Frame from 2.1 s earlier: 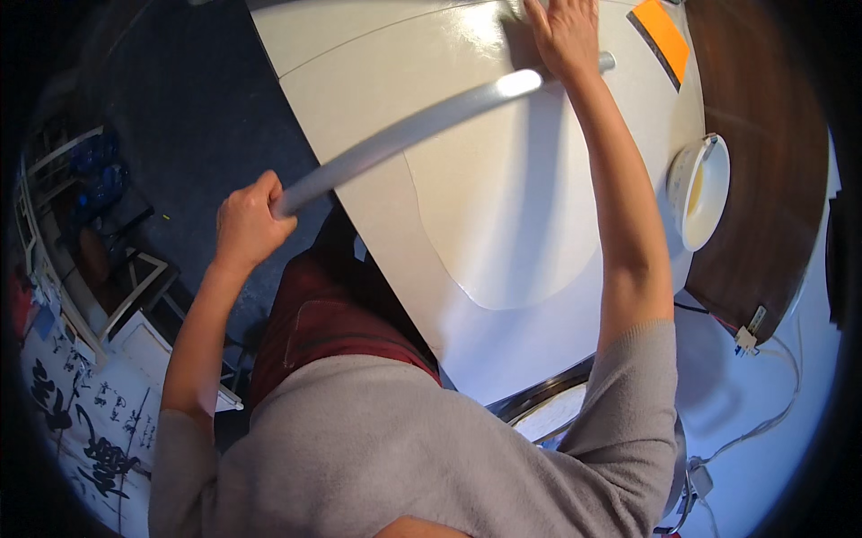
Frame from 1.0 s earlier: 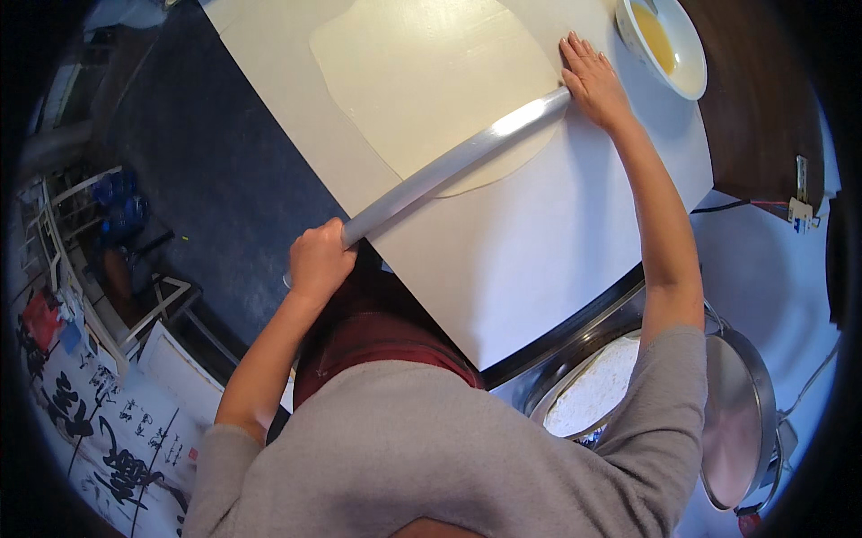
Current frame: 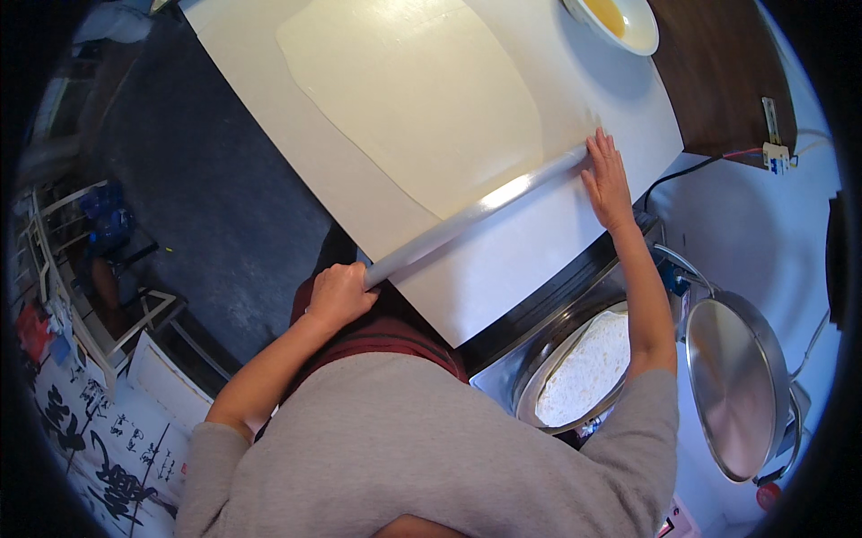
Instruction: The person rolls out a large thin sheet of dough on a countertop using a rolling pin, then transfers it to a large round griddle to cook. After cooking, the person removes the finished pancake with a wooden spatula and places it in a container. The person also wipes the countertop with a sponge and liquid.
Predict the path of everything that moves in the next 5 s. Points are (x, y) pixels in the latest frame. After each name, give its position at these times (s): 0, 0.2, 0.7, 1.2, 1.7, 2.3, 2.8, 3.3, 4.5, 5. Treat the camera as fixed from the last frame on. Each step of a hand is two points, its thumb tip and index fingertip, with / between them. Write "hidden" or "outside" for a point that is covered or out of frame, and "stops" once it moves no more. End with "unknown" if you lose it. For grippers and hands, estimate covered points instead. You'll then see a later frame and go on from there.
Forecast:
long metal rolling pin: (465, 219) (469, 233) (417, 142) (398, 111) (411, 132) (458, 221) (392, 161) (361, 133) (424, 253) (412, 215)
left hand: (373, 290)/(360, 282) (376, 300)/(362, 291) (297, 221)/(292, 219) (299, 207)/(285, 210) (300, 218)/(287, 221) (342, 265)/(334, 262) (274, 204)/(269, 203) (267, 182)/(263, 181) (335, 283)/(332, 277) (319, 256)/(310, 254)
right hand: (584, 170)/(589, 137) (592, 199)/(599, 169) (525, 57)/(530, 40) (497, 26)/(500, 1) (500, 36)/(507, 10) (583, 213)/(593, 186) (476, 97)/(489, 71) (454, 85)/(462, 55) (475, 277)/(479, 243) (476, 167)/(486, 132)

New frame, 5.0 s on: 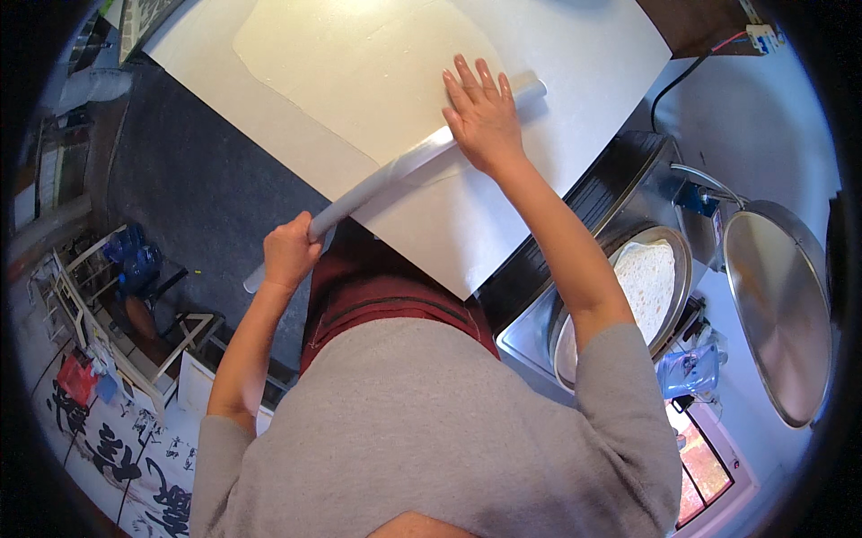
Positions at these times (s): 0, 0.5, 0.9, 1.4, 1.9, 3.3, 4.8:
long metal rolling pin: (393, 171) (425, 230) (410, 193) (413, 202) (295, 93) (219, 28) (333, 90)
thin raw dough sheet: (377, 70) (377, 70) (377, 70) (377, 70) (377, 70) (377, 70) (397, 60)
left hand: (316, 232)/(306, 232) (339, 289)/(333, 279) (327, 262)/(320, 258) (320, 269)/(312, 259) (250, 178)/(245, 177) (170, 131)/(160, 132) (304, 111)/(311, 106)
right hand: (445, 109)/(445, 73) (519, 193)/(527, 154) (496, 113)/(501, 75) (521, 154)/(533, 116) (363, 8)/outside (199, 25)/outside (377, 143)/(395, 130)

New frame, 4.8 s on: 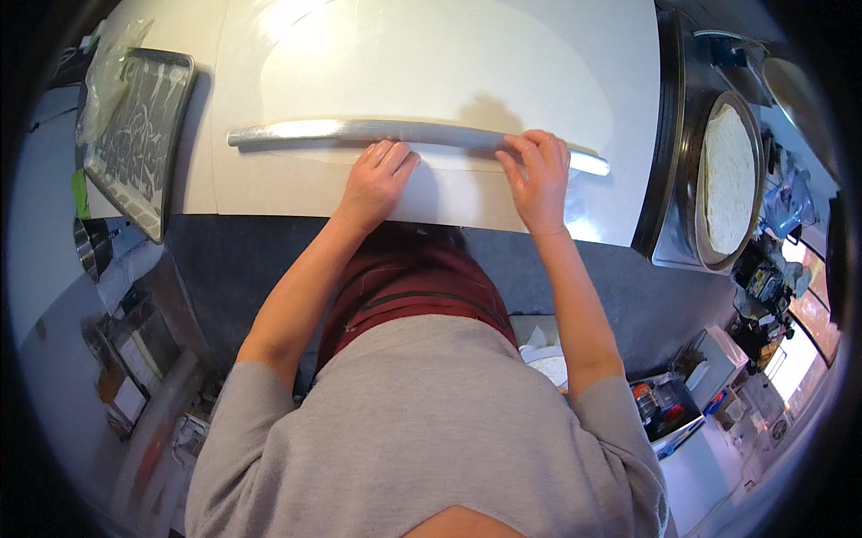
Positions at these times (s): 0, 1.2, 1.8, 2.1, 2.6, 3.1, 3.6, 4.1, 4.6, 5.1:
long metal rolling pin: (424, 133) (422, 150) (424, 158) (413, 158) (416, 141) (419, 127) (429, 117) (448, 99) (454, 77) (458, 41)
thin raw dough sheet: (438, 70) (434, 83) (437, 87) (434, 86) (427, 82) (426, 78) (434, 76) (453, 81) (453, 69) (452, 45)
left hand: (407, 166)/(413, 158) (401, 163)/(395, 155) (263, 168)/(259, 150) (247, 156)/(249, 148) (249, 126)/(254, 135) (253, 112)/(261, 127) (254, 76)/(264, 105) (238, 49)/(242, 75) (242, 15)/(238, 52) outside/(240, 29)
right hand: (500, 159)/(511, 140) (494, 178)/(499, 171) (589, 199)/(599, 180) (611, 170)/(604, 177) (619, 153)/(616, 171) (632, 147)/(623, 159) (637, 153)/(625, 166) (629, 147)/(609, 169) (642, 137)/(617, 151) (651, 110)/(637, 116)

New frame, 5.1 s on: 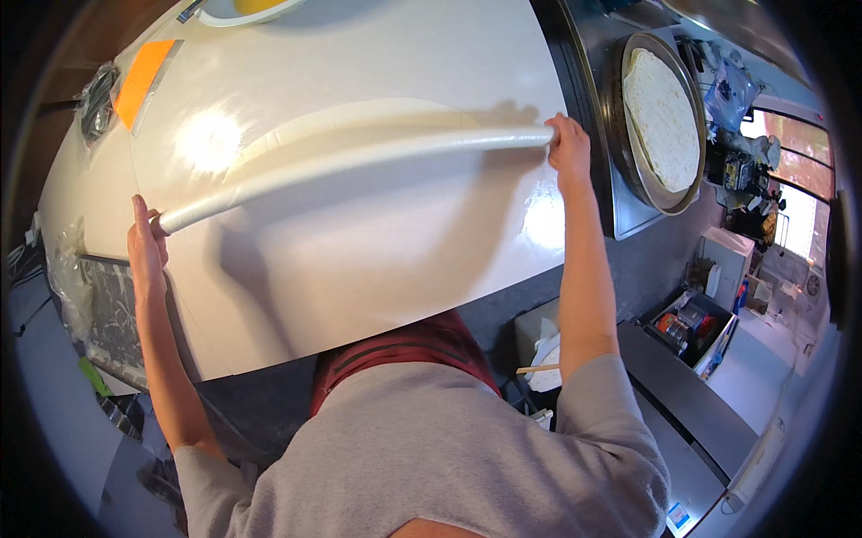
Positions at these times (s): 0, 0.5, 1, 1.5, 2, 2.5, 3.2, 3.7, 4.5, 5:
long metal rolling pin: (350, 160) (279, 177) (369, 288) (538, 329) (743, 272) (734, 179) (705, 101) (706, 120) (706, 142) (694, 149)
thin raw dough sheet: (350, 139) (310, 134) (383, 241) (468, 273) (659, 198) (676, 153) (659, 80) (660, 94) (663, 111) (658, 113)
left hand: (133, 197)/(162, 216) (88, 250)/(124, 263) (190, 333)/(221, 362) (184, 327)/(215, 346) (561, 68)/(542, 100) (631, 31)/(623, 44) outside/(610, 3) (595, 36)/(609, 28) (581, 57)/(596, 50) (574, 71)/(585, 60)
right hand: (560, 114)/(548, 127) (557, 46)/(551, 73) (558, 156)/(552, 178) (627, 189)/(611, 202) (729, 228)/(717, 234) (729, 212)/(721, 221) (709, 149)/(703, 151) (695, 178)/(699, 166) (690, 190)/(697, 184) (685, 196)/(691, 194)

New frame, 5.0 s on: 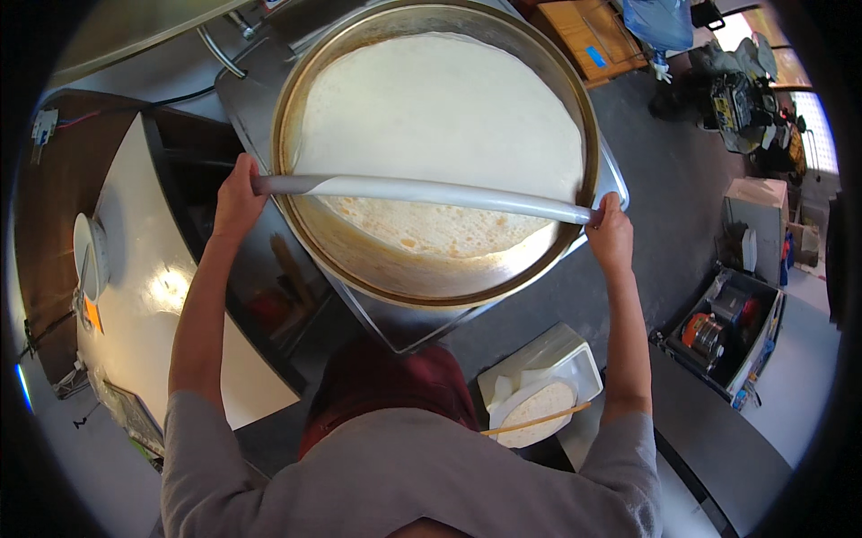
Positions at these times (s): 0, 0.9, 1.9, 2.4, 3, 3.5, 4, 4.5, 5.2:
long metal rolling pin: (428, 192) (427, 237) (377, 283) (168, 318) (157, 313) stops
thin raw dough sheet: (439, 124) (443, 140) (430, 142) (430, 142) (444, 145) (443, 137) hidden hidden hidden
large brown-spotted pancake: (431, 229) hidden hidden hidden hidden (465, 35) (446, 99) (417, 134) (417, 134)
left hand: (261, 185)/(253, 170) (261, 220)/(261, 212) (356, 310)/(337, 289) (175, 316)/(164, 321) (401, 65)/(395, 44) (387, 71)/(376, 46) (322, 179)/(338, 175) (246, 404)/(227, 401) (256, 502)/(249, 508)
right hand: (596, 215)/(605, 208) (581, 248)/(586, 244) (555, 223)/(571, 195) (532, 226)/(559, 185) (538, 184)/(567, 147) (525, 83)/(538, 77) (562, 220)/(560, 201) (447, 334)/(436, 298) (213, 454)/(187, 446)

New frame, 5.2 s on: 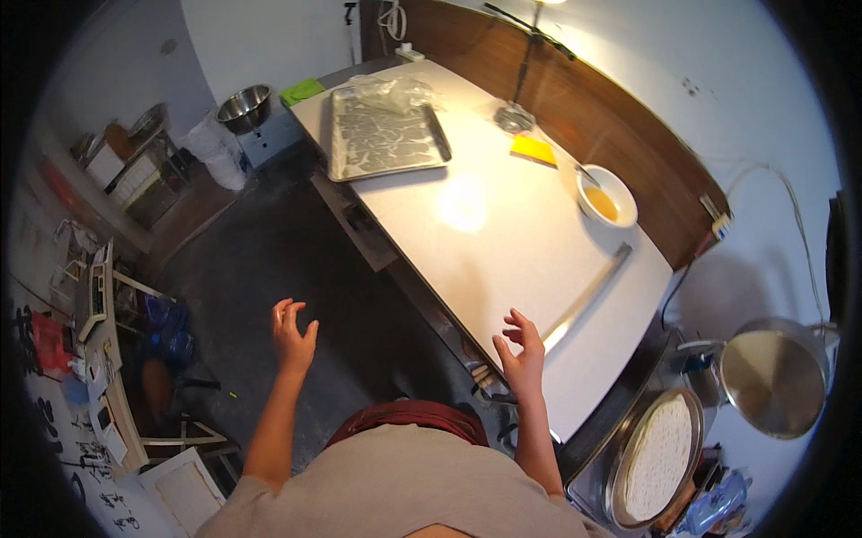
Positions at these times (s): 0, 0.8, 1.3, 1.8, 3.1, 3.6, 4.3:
rectangular metal tray: (388, 132) (379, 135) (355, 151) (321, 148) (318, 167) (347, 180) hidden
clear plastic bag with dough: (391, 94) (391, 94) (427, 130) (327, 128) hidden hidden hidden
left hand: (314, 322)/(303, 305) (360, 204)/(360, 212) (305, 181)/(297, 183) (272, 180)/(272, 189) (318, 194)/(320, 194) (360, 193)/(358, 195) (283, 253)/(284, 259)
right hand: (495, 339)/(513, 310) (415, 199)/(418, 200) (433, 152)/(442, 125) (338, 165)/(341, 139) (331, 162)/(334, 137) (335, 168)/(334, 141) (323, 170)/(325, 144)

